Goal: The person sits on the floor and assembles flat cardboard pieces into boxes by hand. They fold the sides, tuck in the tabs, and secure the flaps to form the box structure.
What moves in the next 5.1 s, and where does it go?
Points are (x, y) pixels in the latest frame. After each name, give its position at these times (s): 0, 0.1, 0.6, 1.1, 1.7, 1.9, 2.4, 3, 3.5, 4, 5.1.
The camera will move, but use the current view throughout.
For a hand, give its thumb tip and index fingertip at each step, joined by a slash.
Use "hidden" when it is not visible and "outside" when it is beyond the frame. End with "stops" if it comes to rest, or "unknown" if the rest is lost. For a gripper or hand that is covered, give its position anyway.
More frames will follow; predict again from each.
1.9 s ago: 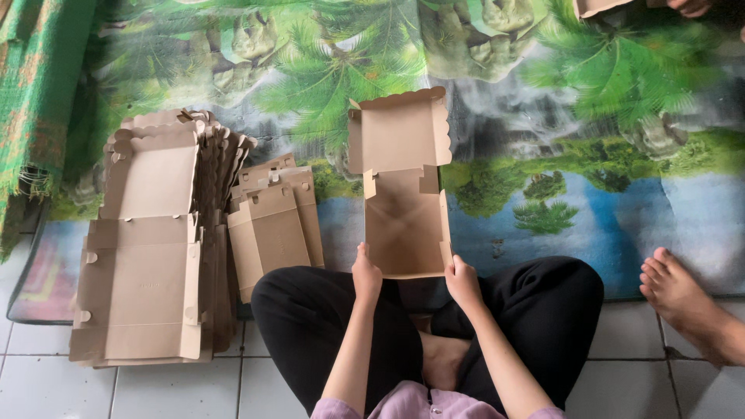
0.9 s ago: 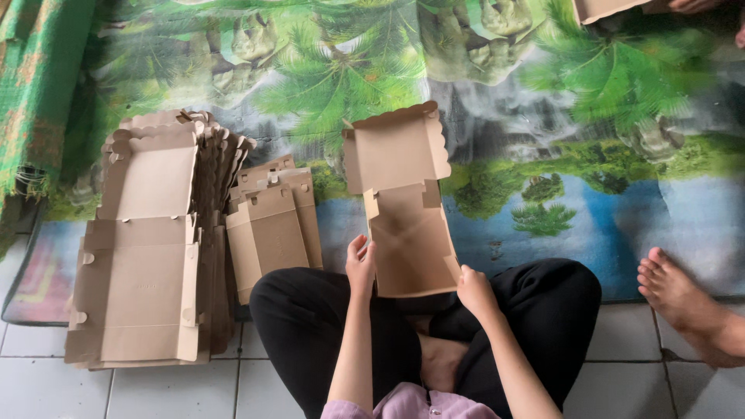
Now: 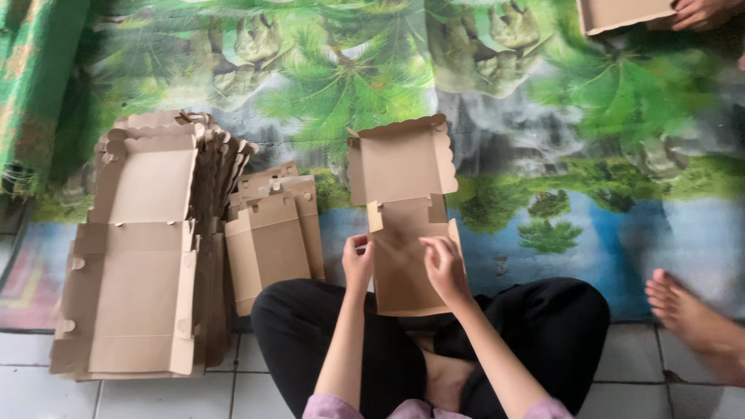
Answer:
brown cardboard box with scalloped lid: (407, 221) (407, 222) (410, 223) (413, 222) (418, 231) stops
right hand: (429, 250)/(420, 243) (406, 239)/(400, 233) (372, 221)/(381, 207) (379, 213)/(380, 204) (383, 241)/(385, 238) (381, 244)/(382, 241) (377, 239)/(379, 236) (381, 244)/(383, 238) (370, 243)/(384, 241) (379, 242)/(384, 243) (473, 284)/(477, 272)

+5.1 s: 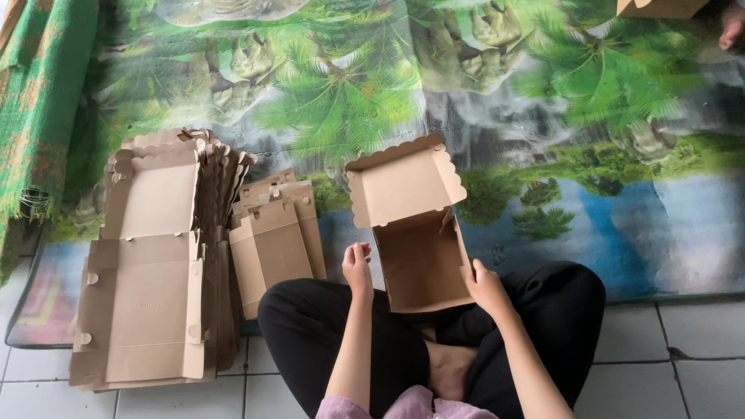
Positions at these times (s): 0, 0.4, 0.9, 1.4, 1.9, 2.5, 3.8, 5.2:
left hand: (357, 244)/(368, 245) (359, 250)/(371, 252) (394, 263)/(397, 270) (398, 249)/(402, 252) (446, 220)/(437, 213) (449, 233)/(446, 230) (450, 242)/(446, 233) (445, 235)/(446, 237)
right hand: (468, 275)/(472, 264) (471, 268)/(475, 250) (458, 264)/(467, 250) (472, 239)/(469, 234) (458, 227)/(457, 223) (455, 232)/(454, 233) (451, 234)/(452, 232) (450, 237)/(451, 232)

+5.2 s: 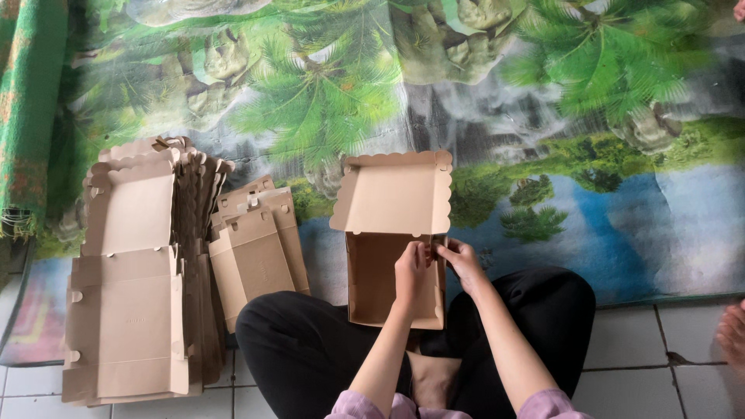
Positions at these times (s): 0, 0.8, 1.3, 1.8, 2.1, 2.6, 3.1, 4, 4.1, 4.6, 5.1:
brown cardboard box with scalloped lid: (393, 239) (392, 238) (394, 239) (394, 238) (396, 239) (400, 241) (414, 229) (418, 209) (421, 208) (376, 226) (378, 229)
left hand: (424, 247)/(425, 248) (429, 246)/(425, 248) (426, 245)/(425, 247) (429, 243)/(432, 246) (432, 245)/(433, 247) (356, 261)/(355, 252) (328, 262)/(327, 259) (356, 269)/(340, 252) (356, 269)/(342, 251) (347, 262)/(344, 249) (355, 258)/(342, 255)
right hand: (432, 246)/(434, 240) (438, 246)/(439, 248) (421, 247)/(436, 252) (428, 242)/(441, 248) (434, 245)/(443, 251) (441, 245)/(449, 240) (457, 241)/(461, 227) (464, 246)/(478, 230) (465, 246)/(483, 228) (430, 264)/(409, 252) (429, 278)/(404, 269)

